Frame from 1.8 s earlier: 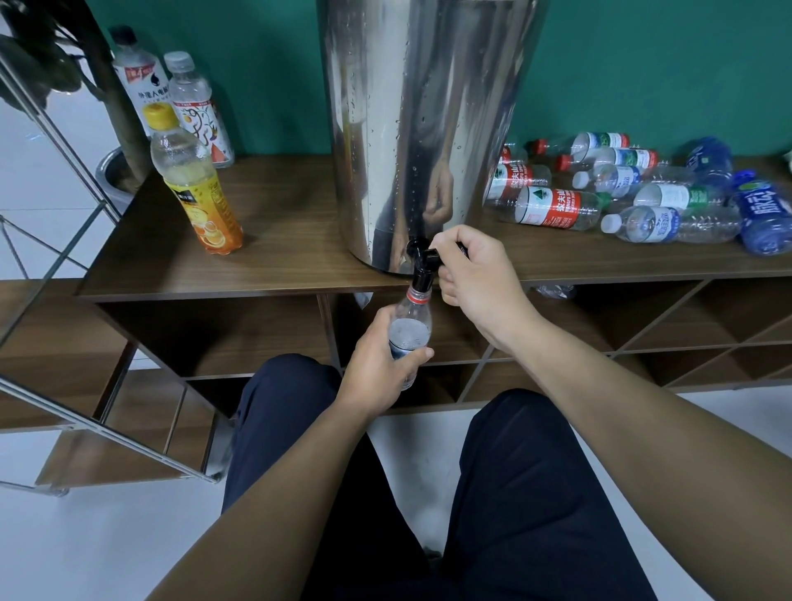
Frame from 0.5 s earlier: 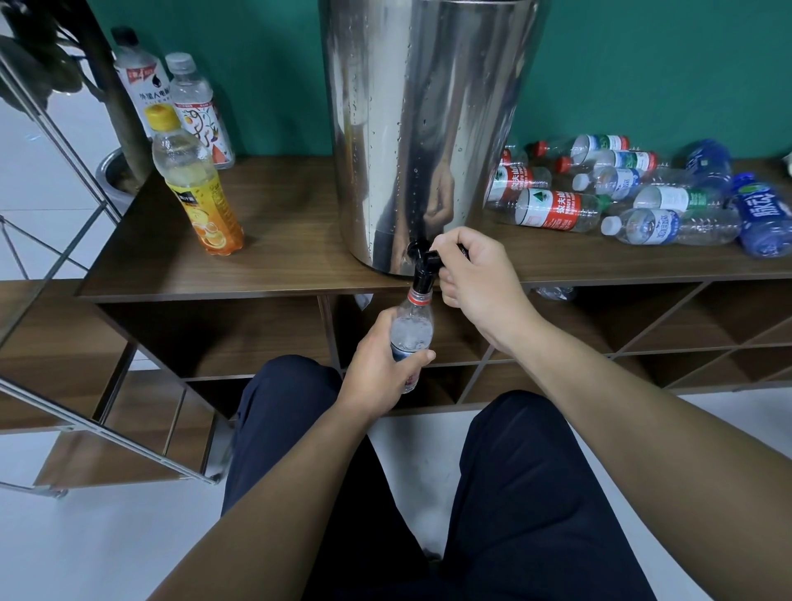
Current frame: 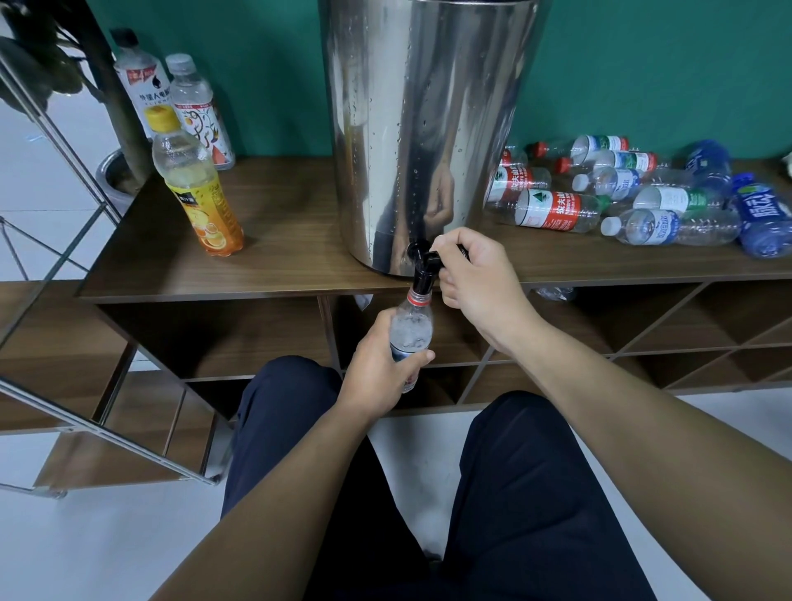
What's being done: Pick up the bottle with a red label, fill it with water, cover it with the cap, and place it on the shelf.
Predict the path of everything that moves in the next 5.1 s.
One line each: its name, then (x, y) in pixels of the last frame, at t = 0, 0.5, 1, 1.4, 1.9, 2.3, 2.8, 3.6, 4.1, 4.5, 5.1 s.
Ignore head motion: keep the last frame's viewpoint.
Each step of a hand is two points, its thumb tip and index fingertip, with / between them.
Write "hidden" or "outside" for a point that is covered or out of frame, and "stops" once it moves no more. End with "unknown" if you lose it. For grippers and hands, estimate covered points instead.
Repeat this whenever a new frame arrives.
clear bottle with red label: (410, 338) (410, 339) (410, 338) (411, 339) (409, 339) (410, 339) (410, 339) (411, 339) (415, 339) (423, 342) (426, 351)
red bottle cap: hidden hidden hidden hidden hidden hidden hidden hidden (487, 257) (488, 266) (449, 305)
black dispenser tap lever: (439, 259) (439, 259) (439, 259) (439, 259) (438, 259) (438, 259) (438, 259) (430, 242) stops
left hand: (430, 353)/(410, 314) (431, 353)/(411, 314) (430, 353)/(412, 315) (430, 353)/(411, 314) (430, 352)/(410, 313) (430, 352)/(409, 312) (430, 352)/(410, 314) (430, 353)/(411, 317) (435, 357)/(416, 320) (441, 361)/(424, 327) (448, 371)/(433, 327)
right hand: (437, 241)/(434, 258) (437, 241)/(435, 259) (437, 241)/(435, 260) (437, 242)/(435, 260) (439, 243)/(437, 262) (438, 243)/(436, 262) (442, 241)/(435, 262) (469, 232)/(459, 243) (486, 267)/(493, 241) (484, 271)/(491, 263) (458, 308)/(437, 290)

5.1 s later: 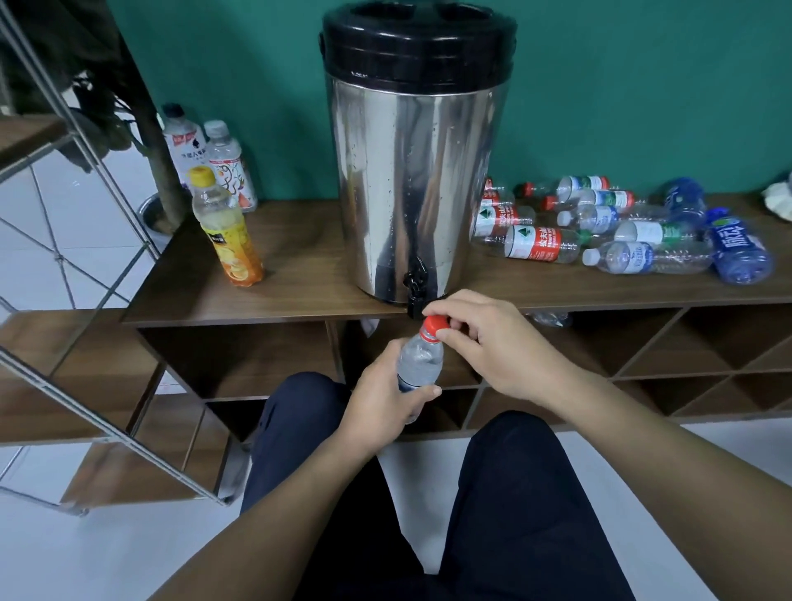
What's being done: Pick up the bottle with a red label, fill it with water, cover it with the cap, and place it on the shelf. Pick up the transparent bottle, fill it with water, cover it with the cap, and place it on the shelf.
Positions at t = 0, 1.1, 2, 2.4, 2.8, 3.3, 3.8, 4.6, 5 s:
clear bottle with red label: (418, 368) (293, 266) (266, 237) (269, 228) (281, 197) (287, 169) (291, 157) stops
red bottle cap: (434, 326) (284, 195) (260, 178) (262, 171) (277, 144) (283, 121) (289, 107) (277, 99) (277, 99)
yellow-capped juice bottle: (226, 230) (226, 230) (226, 230) (226, 230) (246, 200) (254, 163) (258, 161) stops
left hand: (438, 386)/(424, 346) (320, 270)/(298, 237) (273, 268)/(253, 249) (245, 254)/(230, 234) (264, 225)/(241, 214) (264, 200)/(259, 203) (261, 199)/(263, 194) (311, 151)/(325, 157) (532, 212)/(541, 215)
right hand: (442, 329)/(425, 313) (281, 197)/(273, 199) (270, 247)/(274, 208) (265, 256)/(283, 228) (275, 227)/(296, 210) (282, 200)/(301, 195) (293, 197)/(304, 191) (324, 149)/(317, 137) (559, 228)/(555, 216)

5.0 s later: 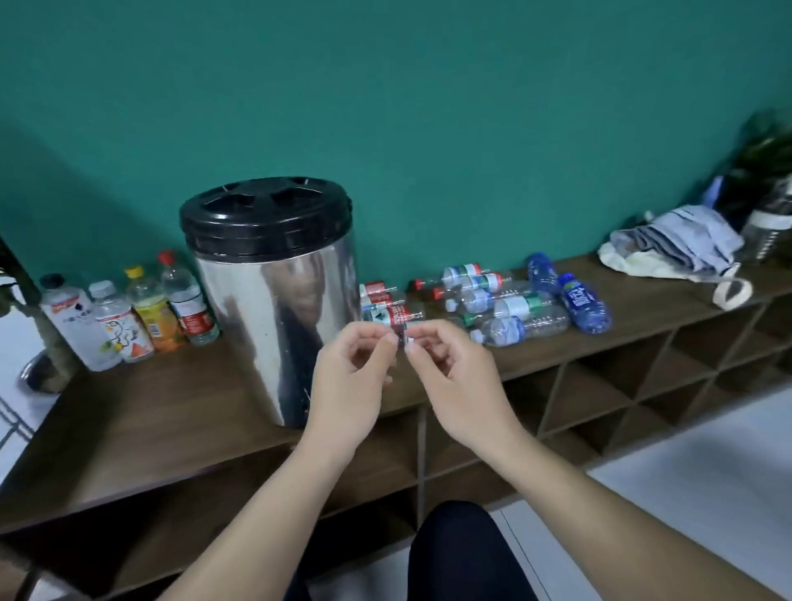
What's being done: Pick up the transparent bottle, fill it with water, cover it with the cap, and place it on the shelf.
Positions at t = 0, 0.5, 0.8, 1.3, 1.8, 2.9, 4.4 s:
clear bottle with pale blue label: hidden (524, 328) (524, 328) (523, 324) (442, 310) (319, 430) (346, 490)
white bottle cap: hidden (481, 335) (481, 335) (476, 331) (407, 267) (335, 323) (388, 389)
left hand: (389, 335)/(396, 336) (488, 344)/(478, 323) (503, 343)/(488, 311) (508, 337)/(488, 307) (461, 299)/(431, 276) (350, 391)/(336, 372) (361, 504)/(342, 465)
right hand: (412, 344)/(407, 334) (545, 335)/(557, 320) (547, 319)/(565, 298) (545, 316)/(559, 307) (476, 312)/(478, 318) (337, 326)/(339, 341) (387, 391)/(389, 386)

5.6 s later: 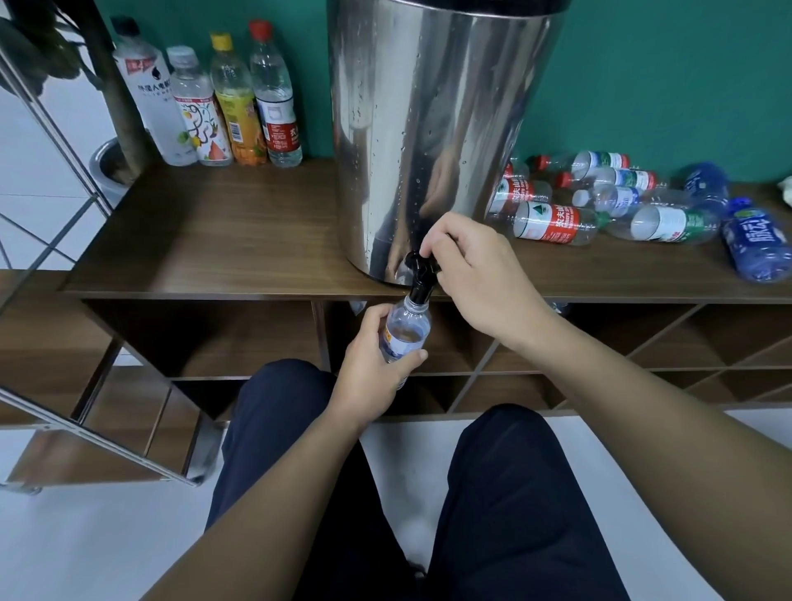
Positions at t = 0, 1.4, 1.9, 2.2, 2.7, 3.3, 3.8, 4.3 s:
right hand: (444, 240)/(431, 259) (438, 254)/(433, 267) stops

